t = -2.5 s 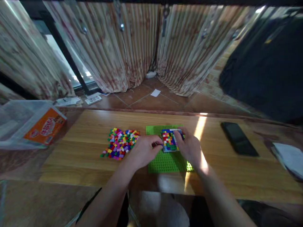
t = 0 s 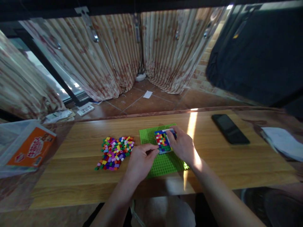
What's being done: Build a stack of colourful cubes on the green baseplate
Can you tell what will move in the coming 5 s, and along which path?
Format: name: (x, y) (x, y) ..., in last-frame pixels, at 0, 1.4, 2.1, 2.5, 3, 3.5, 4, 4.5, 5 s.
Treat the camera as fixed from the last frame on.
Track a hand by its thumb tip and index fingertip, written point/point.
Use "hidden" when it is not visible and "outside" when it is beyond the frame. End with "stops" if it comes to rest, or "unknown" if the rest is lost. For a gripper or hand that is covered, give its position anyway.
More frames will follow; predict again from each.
left hand: (158, 151)/(162, 151) (161, 148)/(159, 147) (132, 149)/(139, 146) (133, 143)/(136, 144) (132, 144)/(135, 148) (131, 147)/(136, 148) (142, 144)/(144, 145) (159, 152)/(162, 154) (159, 151)/(161, 154)

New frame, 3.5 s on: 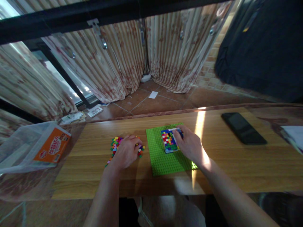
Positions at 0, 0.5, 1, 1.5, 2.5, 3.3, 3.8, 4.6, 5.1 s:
small pink-purple cube: hidden hidden hidden hidden hidden hidden hidden (141, 139) (152, 134)
left hand: (138, 146)/(143, 147) (148, 143)/(151, 144) (166, 151)/(169, 153) (165, 150)/(168, 153) (136, 140)/(140, 136) (122, 144)/(124, 142) (123, 144)/(127, 143) (143, 140)/(144, 135) (152, 134)/(152, 131)

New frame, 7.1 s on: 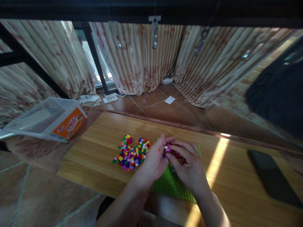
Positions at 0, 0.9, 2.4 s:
small pink-purple cube: (166, 148) (177, 145) (171, 146)
left hand: (163, 135)/(175, 138) (180, 146)/(180, 147) (170, 144)/(171, 144)
right hand: (170, 152)/(168, 147) (179, 147)/(177, 143) (179, 147)/(175, 146)

